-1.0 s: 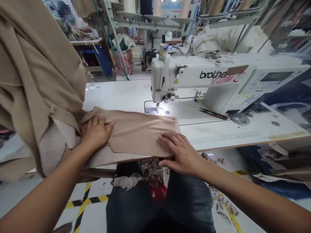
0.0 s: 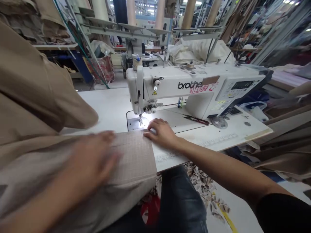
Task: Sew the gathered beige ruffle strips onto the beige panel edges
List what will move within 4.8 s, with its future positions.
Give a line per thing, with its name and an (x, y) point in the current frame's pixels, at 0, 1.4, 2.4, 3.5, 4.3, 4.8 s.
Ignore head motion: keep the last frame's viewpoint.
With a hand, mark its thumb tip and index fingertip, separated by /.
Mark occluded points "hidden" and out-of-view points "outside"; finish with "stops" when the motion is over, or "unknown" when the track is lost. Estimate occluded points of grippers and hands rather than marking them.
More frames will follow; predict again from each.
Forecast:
beige fabric panel with checked reverse: (117, 170) (101, 157) (93, 172) stops
right hand: (144, 133)/(148, 132) (161, 211)/(150, 189) outside outside outside (151, 230)/outside

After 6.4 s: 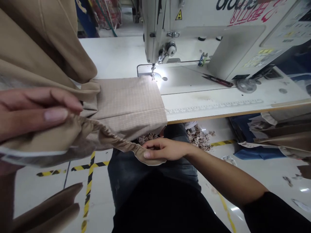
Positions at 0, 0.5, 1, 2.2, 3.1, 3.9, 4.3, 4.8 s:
beige fabric panel with checked reverse: (114, 104) (114, 104) (114, 104) (125, 106) (137, 131) (125, 135) (121, 131) (135, 133)
gathered beige ruffle strip: (100, 135) (110, 135) (140, 117) (142, 121) (151, 127) (153, 135) (154, 132) (155, 129)
right hand: (144, 158)/(141, 158) (155, 149)/(155, 154) (159, 145)/(155, 147) (160, 147)/(156, 150) (169, 170)/(160, 174) (170, 177)/(161, 182) (171, 175)/(163, 181) (174, 176)/(165, 181)

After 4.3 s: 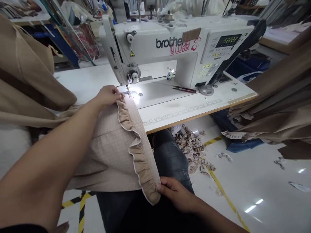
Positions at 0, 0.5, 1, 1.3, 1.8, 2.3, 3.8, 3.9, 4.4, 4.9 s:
beige fabric panel with checked reverse: (104, 152) (109, 148) (110, 134) (106, 141) (105, 139) (102, 140) (95, 125) (95, 125) (93, 124) (93, 123)
gathered beige ruffle strip: (137, 146) (137, 143) (139, 143) (139, 141) (138, 138) (134, 128) (133, 123) (134, 123) (134, 124) (134, 121)
right hand: (155, 186)/(151, 195) (158, 187)/(152, 194) (158, 186)/(159, 195) (157, 176)/(154, 179) (159, 139)/(161, 157) (137, 98)/(136, 99) (130, 99)/(132, 102) (131, 100)/(132, 102) (131, 100)/(134, 101) (133, 95)/(134, 94)

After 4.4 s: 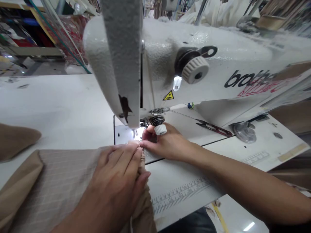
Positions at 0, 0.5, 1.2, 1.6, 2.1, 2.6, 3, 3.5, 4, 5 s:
beige fabric panel with checked reverse: (68, 181) (68, 177) (67, 171) (69, 174) (70, 168) (64, 202) (64, 202) outside outside (59, 214)
gathered beige ruffle strip: (145, 201) (144, 187) (145, 185) (145, 186) (145, 186) (146, 180) (147, 198) outside outside (138, 196)
left hand: (143, 166)/(143, 151) (141, 160)/(140, 142) (142, 154)/(140, 139) (140, 154)/(138, 138) (138, 151)/(135, 132) outside outside outside outside outside
right hand: (141, 142)/(145, 142) (145, 133)/(146, 132) (151, 132)/(148, 131) (144, 146)/(137, 140) (152, 155)/(146, 150) (168, 231)/(160, 228) outside outside outside (140, 147)/(132, 145)

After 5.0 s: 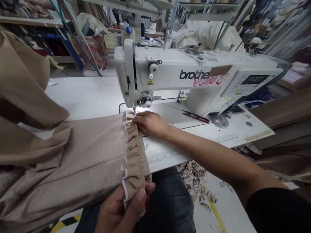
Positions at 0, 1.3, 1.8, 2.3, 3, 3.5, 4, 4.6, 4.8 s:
beige fabric panel with checked reverse: (83, 162) (88, 155) (87, 149) (91, 140) (93, 155) (94, 139) (107, 152) (103, 139) (104, 138)
gathered beige ruffle strip: (134, 155) (138, 155) (139, 150) (139, 149) (134, 145) (136, 141) (141, 137) (135, 130) (135, 129)
right hand: (137, 124)/(131, 123) (150, 160)/(141, 150) (147, 160)/(140, 152) (146, 149)/(140, 143) (142, 143)/(137, 137) (142, 140)/(137, 135) (138, 131)/(135, 133) (141, 133)/(135, 130) (142, 134)/(137, 132)

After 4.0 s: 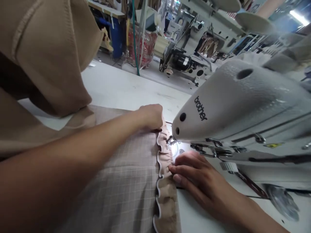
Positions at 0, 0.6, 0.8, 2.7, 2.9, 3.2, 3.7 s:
beige fabric panel with checked reverse: (114, 178) (120, 157) (121, 156) hidden (98, 208) (109, 199) (121, 152)
gathered beige ruffle strip: (165, 175) (164, 159) (164, 159) hidden outside outside (174, 196)
left hand: (156, 123)/(158, 118) (164, 119)/(166, 111) (161, 117)/(167, 110) unknown
right hand: (176, 176)/(166, 173) (177, 180)/(167, 167) (176, 180)/(167, 169) (200, 201)/(183, 180) (189, 207)/(174, 183) (184, 212)/(170, 189) (181, 185)/(168, 171)

